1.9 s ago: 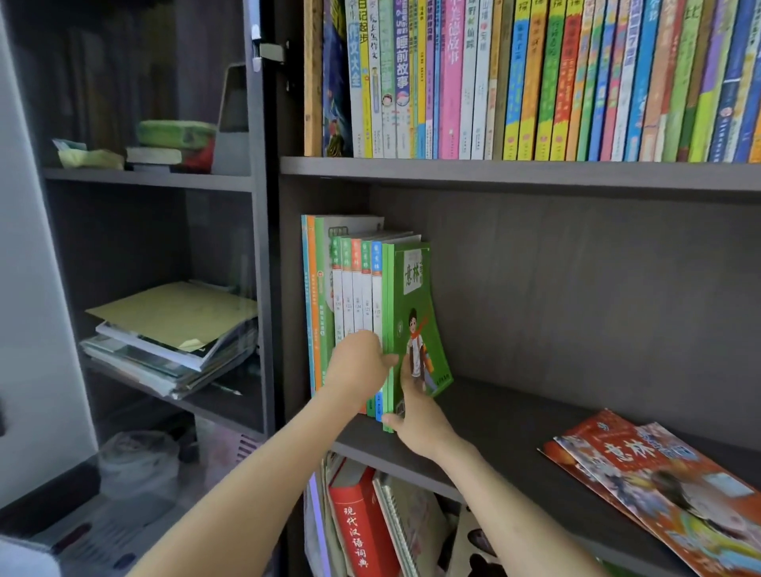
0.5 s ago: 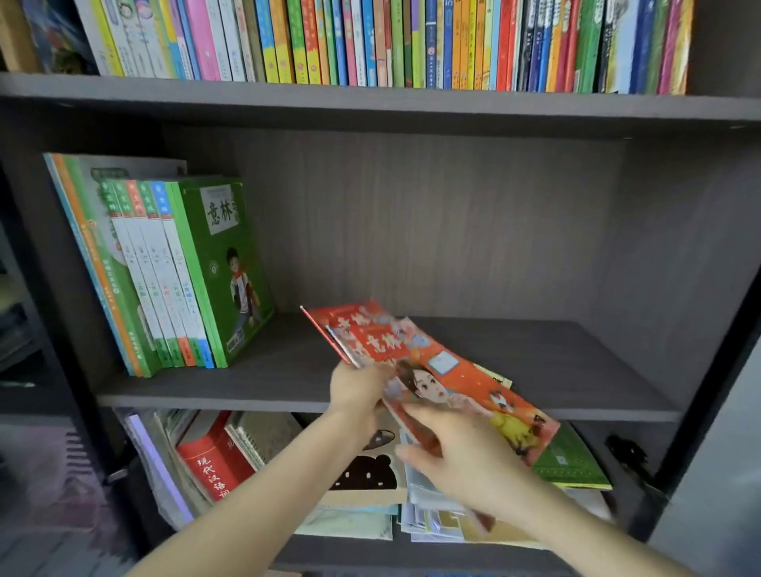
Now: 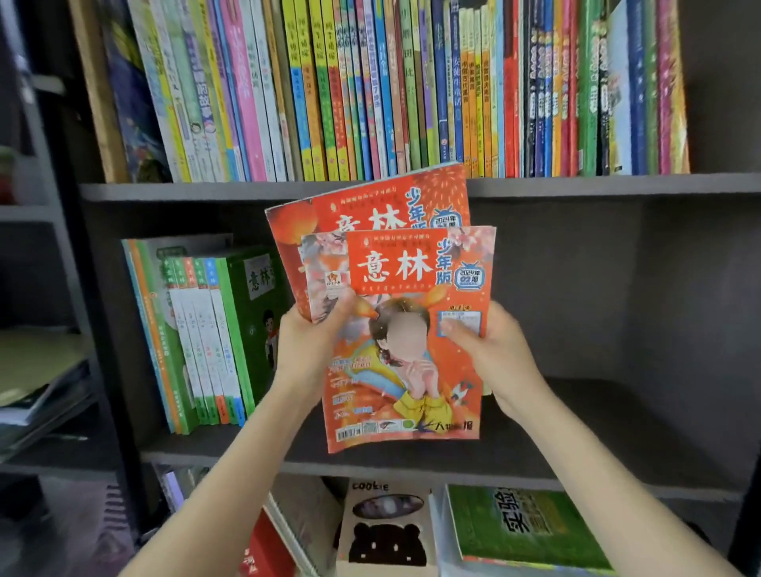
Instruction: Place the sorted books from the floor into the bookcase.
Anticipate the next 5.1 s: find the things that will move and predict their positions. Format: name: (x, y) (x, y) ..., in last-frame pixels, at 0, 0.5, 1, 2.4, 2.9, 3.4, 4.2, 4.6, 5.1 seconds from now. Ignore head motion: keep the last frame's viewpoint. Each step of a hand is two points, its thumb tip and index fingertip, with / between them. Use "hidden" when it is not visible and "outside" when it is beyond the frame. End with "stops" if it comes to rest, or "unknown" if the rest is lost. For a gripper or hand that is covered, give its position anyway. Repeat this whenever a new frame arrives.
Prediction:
bunch of red magazines: (392, 321) (386, 349) (365, 338) (232, 331) (308, 362) stops
left hand: (351, 292)/(352, 288) (362, 329)/(358, 327) (352, 341)/(354, 348) (239, 365)/(214, 401) (269, 515)/outside outside outside unknown
right hand: (442, 316)/(444, 301) (419, 379)/(424, 369) (321, 426)/(366, 372) (266, 394)/(284, 354) (368, 565)/(359, 574) outside outside outside outside

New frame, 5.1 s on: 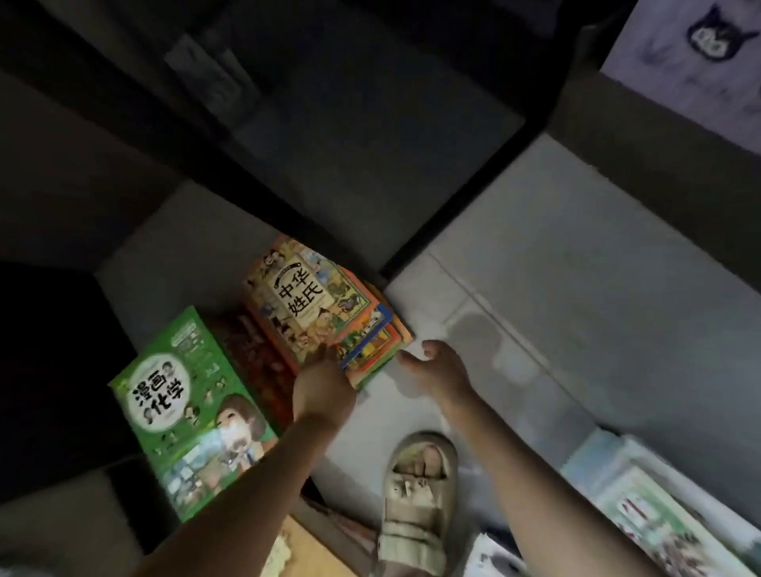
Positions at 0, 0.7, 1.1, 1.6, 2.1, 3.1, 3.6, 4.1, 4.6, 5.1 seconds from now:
stack of thin books with orange cover: (319, 309) (325, 307) (326, 313) (361, 363) (433, 429) hidden hidden hidden hidden hidden
left hand: (337, 369)/(333, 339) (333, 343)/(338, 327) (337, 360)/(345, 337) (341, 426)/(339, 456) (396, 450)/(408, 476) unknown
right hand: (392, 349)/(413, 347) (357, 312)/(384, 322) (358, 322)/(380, 331) (384, 360)/(408, 361) (470, 428)/(480, 438) unknown

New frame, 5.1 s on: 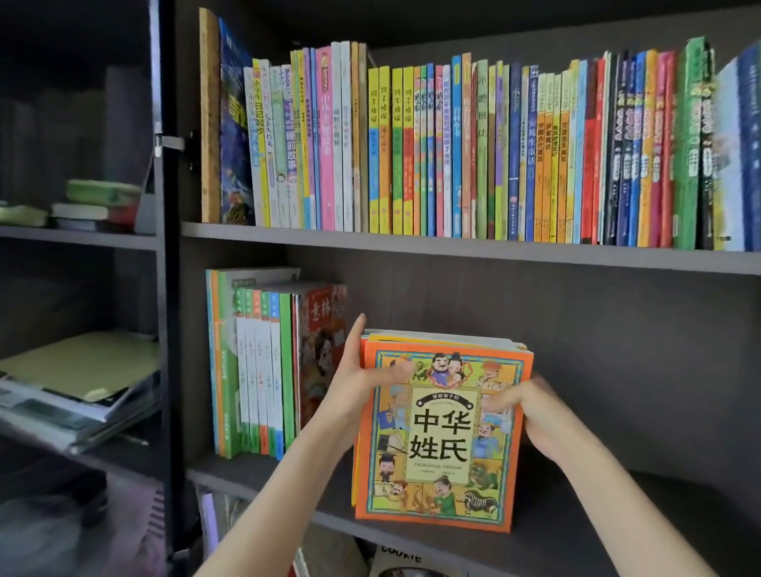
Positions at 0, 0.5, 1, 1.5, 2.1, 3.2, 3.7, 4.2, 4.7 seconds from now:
stack of thin books with orange cover: (440, 434) (438, 435) (440, 431) (419, 407) (356, 378) (338, 379) (345, 371) stops
left hand: (415, 371)/(371, 316) (382, 324)/(384, 326) (413, 414)/(385, 390) (402, 402)/(359, 405) (347, 376)/(310, 388) (333, 396)/(276, 383) (266, 470)/(247, 485) outside unknown
right hand: (476, 414)/(469, 379) (497, 338)/(489, 346) (472, 395)/(476, 390) (354, 510)/(432, 432) (294, 466)/(352, 399) (337, 462)/(371, 416) (357, 570)/(343, 561) outside unknown

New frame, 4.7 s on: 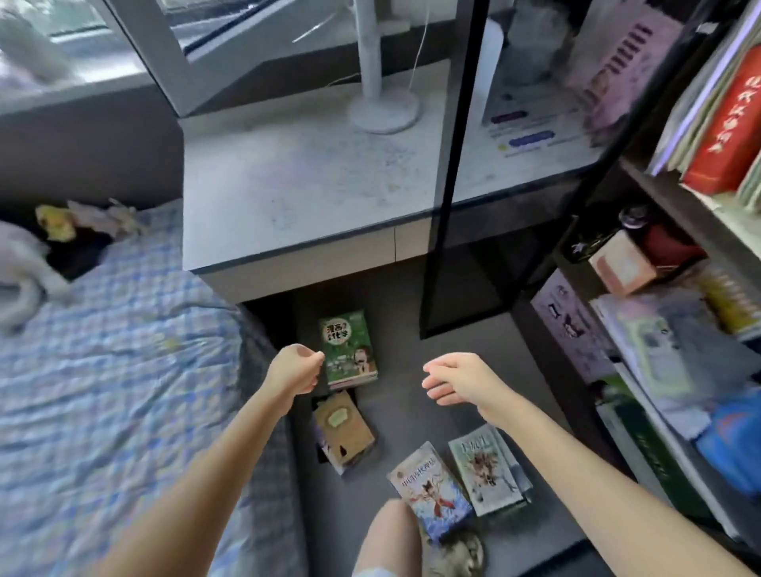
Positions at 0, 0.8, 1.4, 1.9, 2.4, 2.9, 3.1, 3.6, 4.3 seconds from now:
stack of thick comic books with green cover: (347, 349) (347, 349) (347, 346) (362, 367) (404, 410) (497, 330) (582, 266) outside hidden
left hand: (319, 358)/(316, 363) (310, 373)/(318, 384) (334, 355)/(342, 365) (352, 378)/(355, 388) (384, 406)/(387, 426) (475, 344)/(475, 363) (550, 300)/(535, 290) unknown
right hand: (431, 370)/(427, 375) (367, 363)/(369, 372) (358, 358)/(358, 363) (376, 369)/(379, 377) (415, 409)/(415, 417) (529, 366)/(525, 366) (641, 343)/(636, 308) unknown

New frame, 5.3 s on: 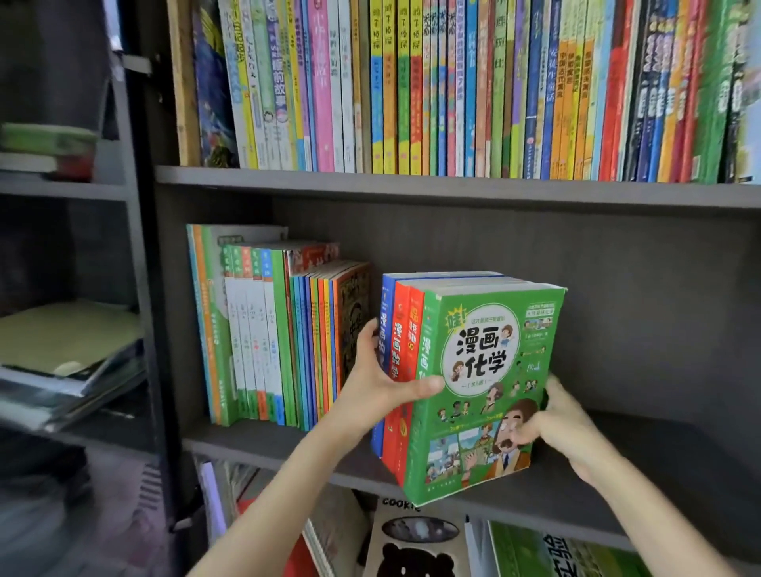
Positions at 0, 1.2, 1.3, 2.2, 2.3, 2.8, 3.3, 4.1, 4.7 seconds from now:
stack of thin books with orange cover: (333, 339) (333, 339) (333, 339) (333, 339) (333, 339) (333, 339) (327, 336) (288, 384) (269, 415)
stack of thick comic books with green cover: (470, 381) (379, 356) (378, 356) (379, 346) (381, 348) (377, 344) (384, 345) (382, 352) (394, 338)
left hand: (432, 391)/(384, 326) (353, 355)/(325, 321) (354, 365)/(334, 338) (342, 356)/(317, 338) (340, 351)/(296, 329) (338, 346)/(290, 327) (348, 350)/(310, 332) (309, 374)/(254, 366) (269, 382)/(210, 329)
right hand: (512, 441)/(511, 384) (378, 438)/(426, 364) (383, 439)/(427, 376) (372, 426)/(410, 364) (367, 396)/(424, 340) (338, 295)/(403, 254) (368, 335)/(426, 271) (372, 387)/(418, 331) (380, 401)/(397, 331)

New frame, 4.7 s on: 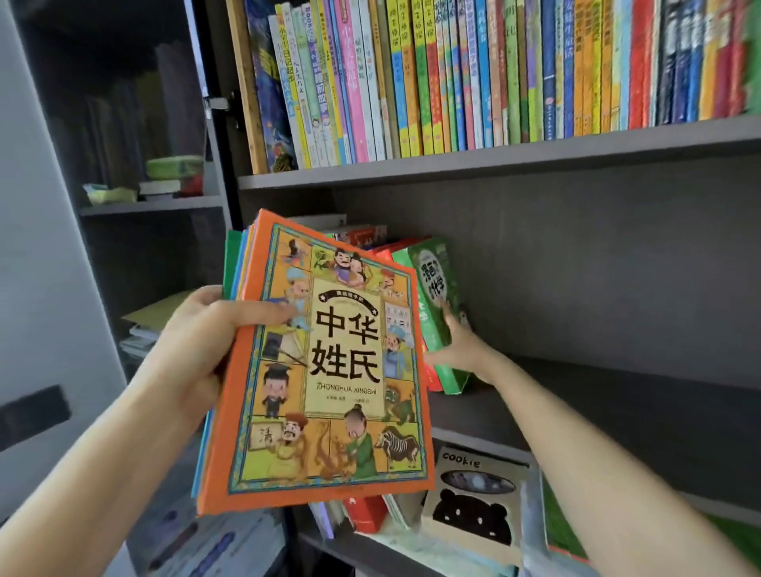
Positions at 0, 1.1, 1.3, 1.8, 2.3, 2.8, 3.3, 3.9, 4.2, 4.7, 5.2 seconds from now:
stack of thin books with orange cover: (327, 363) (632, 417) (622, 414) (622, 414) (622, 414) (622, 414) (622, 414) (622, 414) (622, 414) hidden hidden
stack of thick comic books with green cover: (430, 303) (409, 310) (409, 310) (404, 312) (386, 307) (386, 306) (386, 309) (397, 305) (397, 305) hidden hidden
left hand: (299, 318)/(272, 291) (493, 323)/(477, 353) (397, 323)/(388, 342) (393, 325)/(381, 310) (375, 291)/(350, 309) (354, 295)/(356, 245) (366, 284)/(363, 245) (347, 307)/(340, 287) (296, 535)/(299, 523) outside unknown
right hand: (423, 360)/(442, 300) (675, 411)/(690, 396) (474, 366)/(492, 326) (413, 366)/(450, 332) (390, 363)/(412, 335) (387, 321)/(419, 285) (382, 317)/(416, 294) (405, 394)/(410, 368) (396, 548)/(395, 558) outside outside

